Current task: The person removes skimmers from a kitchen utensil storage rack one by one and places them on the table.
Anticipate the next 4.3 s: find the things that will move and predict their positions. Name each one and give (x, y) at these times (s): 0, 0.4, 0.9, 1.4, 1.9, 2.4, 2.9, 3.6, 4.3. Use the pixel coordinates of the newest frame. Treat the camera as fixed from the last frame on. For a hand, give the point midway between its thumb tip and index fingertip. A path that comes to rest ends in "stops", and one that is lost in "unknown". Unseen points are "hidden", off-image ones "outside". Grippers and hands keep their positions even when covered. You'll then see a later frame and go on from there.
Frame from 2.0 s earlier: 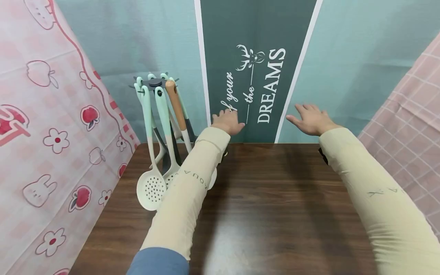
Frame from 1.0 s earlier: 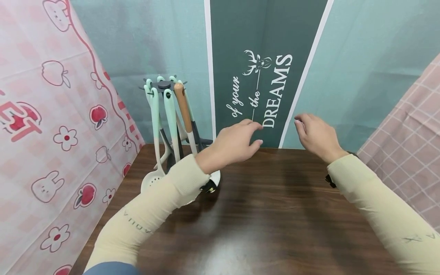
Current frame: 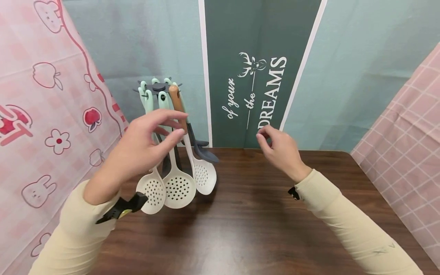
left hand: (189, 125) (146, 110) (129, 83) (136, 86) (137, 84) (137, 85) stops
right hand: (263, 135) (244, 141) (217, 144) (200, 149) (193, 154) (189, 158) (191, 158) (197, 161) (191, 167)

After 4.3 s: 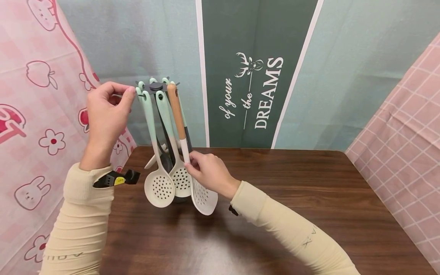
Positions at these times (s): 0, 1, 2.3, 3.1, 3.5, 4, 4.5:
white slotted skimmer with wooden handle: (185, 150) (191, 152) (200, 142) (224, 135) (248, 131) (274, 128) (300, 130)
right hand: (189, 167) (195, 169) (206, 158) (229, 151) (251, 146) (278, 143) (303, 144)

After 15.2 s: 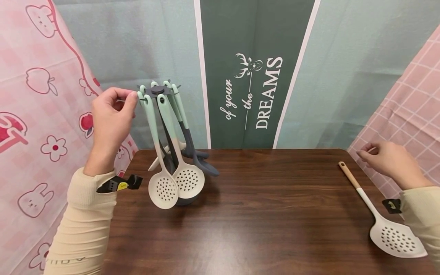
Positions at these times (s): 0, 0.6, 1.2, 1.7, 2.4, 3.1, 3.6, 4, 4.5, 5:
right hand: (370, 154) (346, 145) (331, 138) (316, 135) (296, 131) (275, 131) (260, 133) (244, 136) (230, 136) (210, 139)

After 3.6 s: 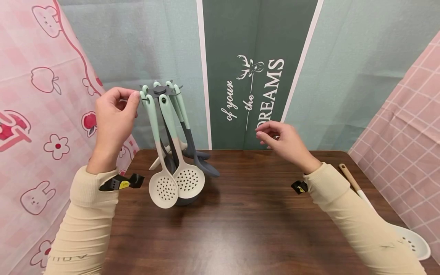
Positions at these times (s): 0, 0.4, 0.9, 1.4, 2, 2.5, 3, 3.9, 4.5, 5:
right hand: (261, 133) (245, 136) (231, 136) (211, 140) (200, 141) (194, 142) (192, 147) (195, 149) (198, 148) (201, 147)

